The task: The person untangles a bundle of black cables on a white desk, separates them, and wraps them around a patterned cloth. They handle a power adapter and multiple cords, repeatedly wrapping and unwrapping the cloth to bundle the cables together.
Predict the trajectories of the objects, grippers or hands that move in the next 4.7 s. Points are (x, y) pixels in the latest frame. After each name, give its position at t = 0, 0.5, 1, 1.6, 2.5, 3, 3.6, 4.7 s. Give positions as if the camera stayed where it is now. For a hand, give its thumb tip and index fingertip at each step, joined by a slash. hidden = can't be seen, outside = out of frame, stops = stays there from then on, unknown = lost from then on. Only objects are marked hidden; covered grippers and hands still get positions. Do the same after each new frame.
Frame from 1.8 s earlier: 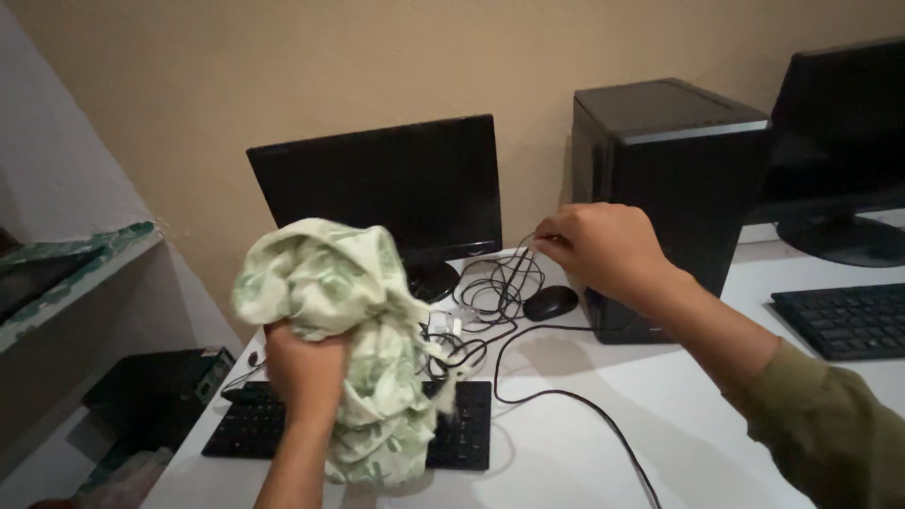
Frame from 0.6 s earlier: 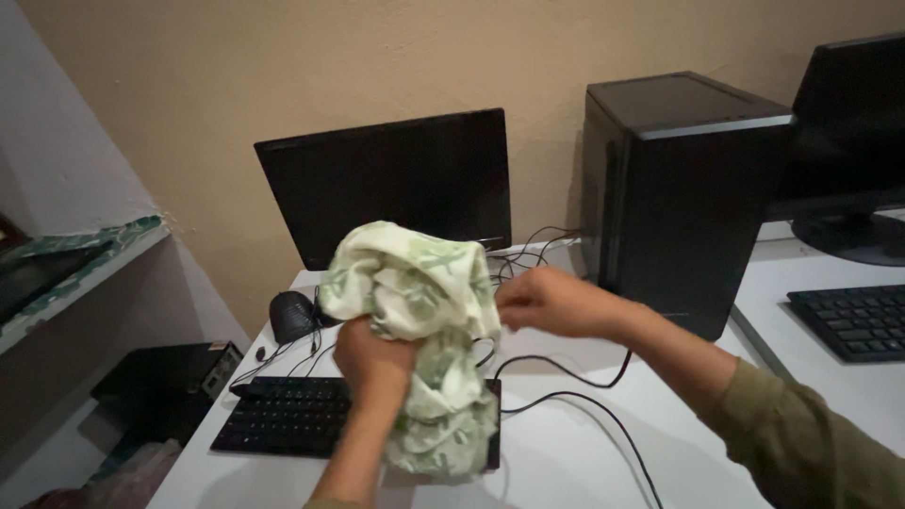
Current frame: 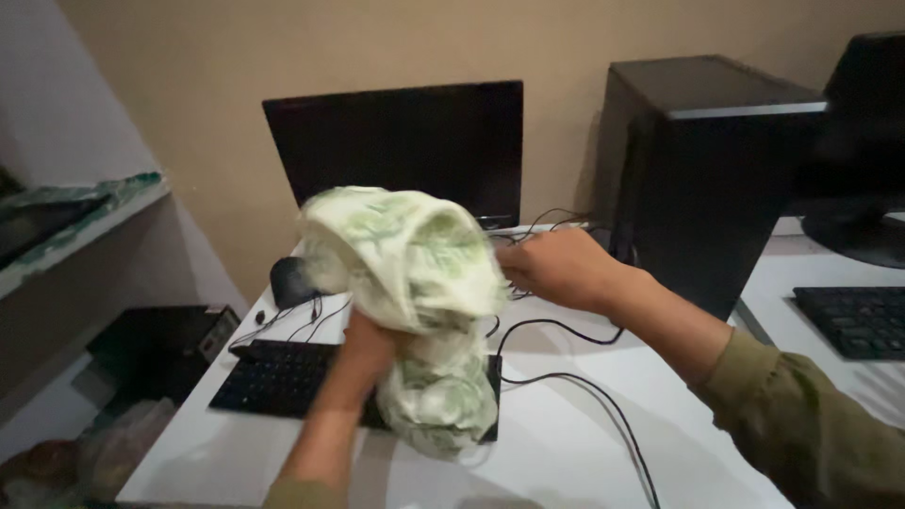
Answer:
green leaf-patterned cloth: (420, 304) (456, 329) (427, 326) (451, 320) (442, 333) (357, 328) (354, 341) (282, 406)
black power adapter cable: (523, 322) (559, 377) (523, 321) (545, 374) (528, 333) (559, 320) (557, 323) (535, 334)
left hand: (447, 330)/(419, 268) (454, 325)/(457, 296) (412, 329)/(399, 301) (445, 309)/(446, 279) (423, 310)/(429, 298) (342, 309)/(312, 302) (341, 333)/(320, 297) (439, 308)/(446, 293)
right hand: (518, 279)/(528, 280) (500, 302)/(504, 298) (512, 257)/(518, 263) (514, 268)/(518, 263) (517, 286)/(516, 287) (582, 323)/(588, 327) (478, 325)/(480, 325) (518, 268)/(510, 268)

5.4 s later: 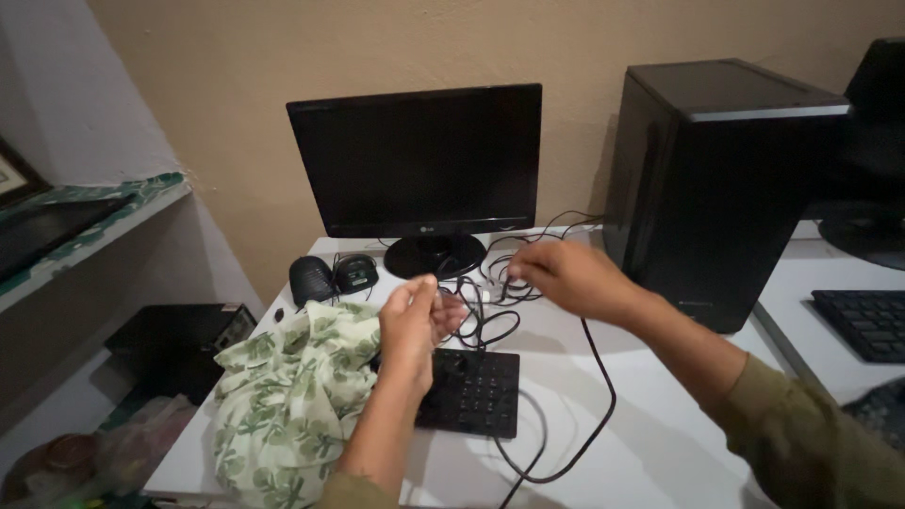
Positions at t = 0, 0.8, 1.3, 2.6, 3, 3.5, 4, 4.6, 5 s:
black power adapter cable: (587, 332) (536, 227) (554, 261) (531, 276) (554, 317) (503, 322) (521, 227) (533, 229) (510, 234)
left hand: (430, 281)/(437, 284) (470, 272)/(461, 285) (530, 251)/(518, 259) (479, 276)/(469, 279) (491, 239)/(484, 253) (472, 220)/(471, 239) (480, 241)/(482, 238) (514, 237)/(517, 231) (384, 228)/(395, 229)
right hand: (516, 271)/(517, 273) (583, 196)/(585, 188) (580, 265)/(581, 261) (585, 262)/(595, 270) (499, 286)/(493, 281) (477, 289)/(472, 284) (557, 210)/(586, 226) (551, 242)/(581, 261) (564, 277)/(589, 288)

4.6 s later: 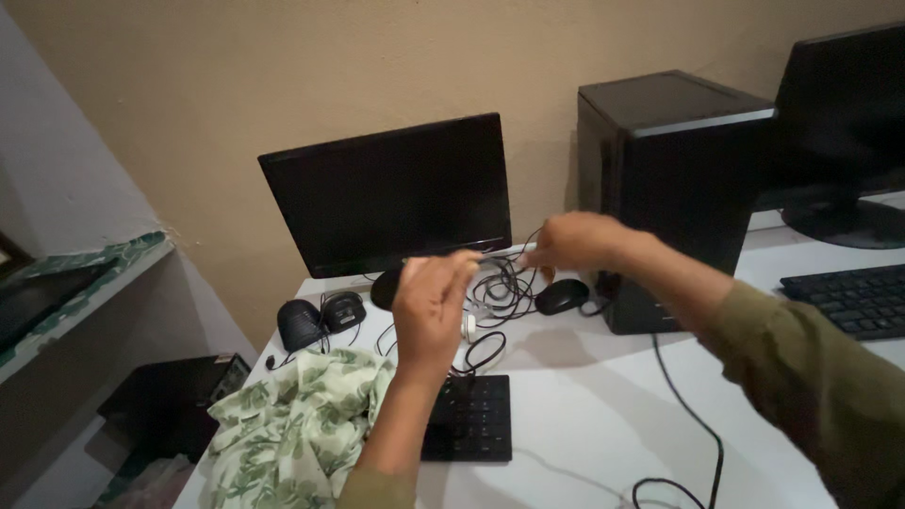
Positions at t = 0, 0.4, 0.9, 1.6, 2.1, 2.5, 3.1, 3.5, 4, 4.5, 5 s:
black power adapter cable: (499, 256) (480, 262) (531, 206) (529, 268) (374, 198) (382, 207) (547, 372) (421, 212) (372, 210) (450, 195) (370, 192)
left hand: (477, 267)/(480, 261) (360, 268)/(372, 268) (405, 259)/(399, 244) (476, 165)/(468, 175) (234, 154)/(236, 162) (257, 223)/(264, 234) (402, 243)/(391, 206) (389, 218)/(384, 225) (170, 253)/(178, 260) (444, 246)/(421, 186) (253, 198)/(248, 207)
right hand: (520, 265)/(552, 281) (531, 299)/(558, 307) (570, 174)/(562, 180) (487, 178)/(505, 193) (473, 286)/(504, 302) (513, 223)/(520, 239) (426, 224)/(437, 221) (448, 209)/(468, 240) (531, 197)/(553, 230) (465, 197)/(486, 220) (469, 192)/(496, 228)

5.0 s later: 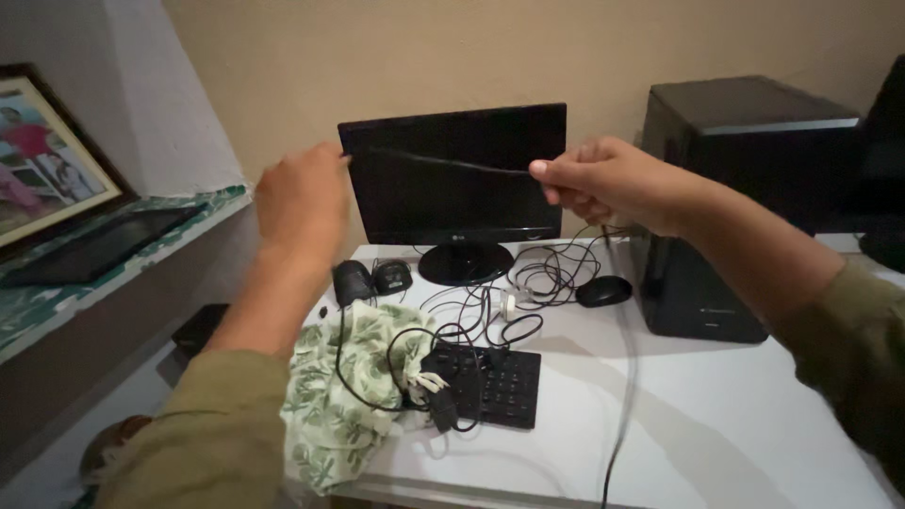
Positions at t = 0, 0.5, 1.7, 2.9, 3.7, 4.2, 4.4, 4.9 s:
black power adapter cable: (445, 161) (454, 191) (488, 170) (617, 320) (620, 313) (561, 314) (572, 315) (574, 312)
left hand: (342, 157)/(335, 165) (353, 258)/(347, 221) (372, 219)/(372, 224) (530, 325)/(528, 322) (576, 355)/(557, 333) (487, 342)/(482, 333) (525, 357)/(519, 341) (545, 334)/(549, 334)
right hand: (538, 169)/(559, 206) (550, 164)/(571, 188) (635, 192)/(659, 213) (761, 352)/(763, 357) (571, 360)/(562, 328) (579, 312)/(588, 315) (596, 300)/(604, 301) (581, 311)/(611, 263)

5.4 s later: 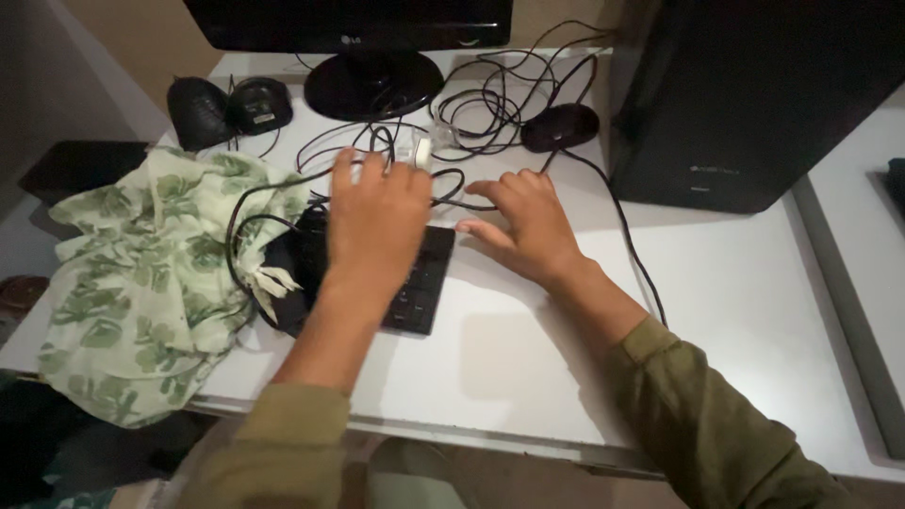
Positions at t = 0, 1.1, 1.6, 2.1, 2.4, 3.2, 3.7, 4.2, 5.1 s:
green leaf-patterned cloth: (149, 280) (149, 280) (149, 280) (149, 280) (149, 280) (149, 280) (149, 280) (149, 280) (507, 89)
black power adapter cable: (467, 206) (472, 164) (483, 177) (472, 210) (483, 193) (500, 146) (499, 183) (467, 151) (633, 288)
left hand: (418, 198)/(416, 187) (452, 192)/(453, 192) (434, 230)/(421, 224) (344, 212)/(345, 199) (368, 184)/(376, 186) (444, 176)/(426, 172) (391, 175)/(379, 183) (374, 176)/(353, 178) (522, 162)/outside
right hand: (462, 232)/(471, 194) (469, 194)/(470, 149) (542, 151)/(538, 147) (549, 163)/(554, 163) (555, 181)/(546, 173) (578, 140)/(577, 126) (589, 169)/(582, 140) (566, 125)/(559, 136) (543, 64)/(527, 53)

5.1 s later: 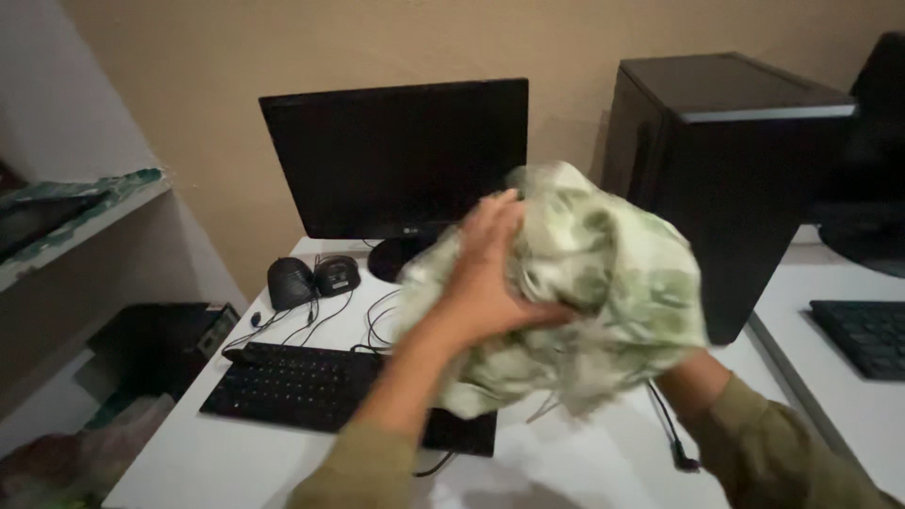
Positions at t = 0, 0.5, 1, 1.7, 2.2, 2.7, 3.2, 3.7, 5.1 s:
green leaf-patterned cloth: (573, 283) (485, 327) (469, 344) (494, 339) (328, 326) (263, 408) (263, 408) (263, 408) (387, 306)
black power adapter cable: (662, 410) (563, 225) (576, 228) (563, 240) (545, 268) (525, 244) (534, 272) (520, 303) (514, 319)
left hand: (565, 316)/(526, 206) (471, 317)/(466, 266) (446, 314)/(441, 275) (456, 298)/(472, 266) (294, 289)/(247, 272) (451, 329)/(459, 266) (491, 291)/(482, 303) (491, 255)/(482, 288) (367, 306)/(358, 282)
right hand: (565, 252)/(551, 244) (606, 215)/(611, 206) (642, 217)/(662, 217) (592, 244)/(594, 239) (614, 231)/(616, 224) (575, 220)/(578, 213) (591, 240)/(596, 232) (501, 300)/(513, 256) (507, 260)/(511, 258)

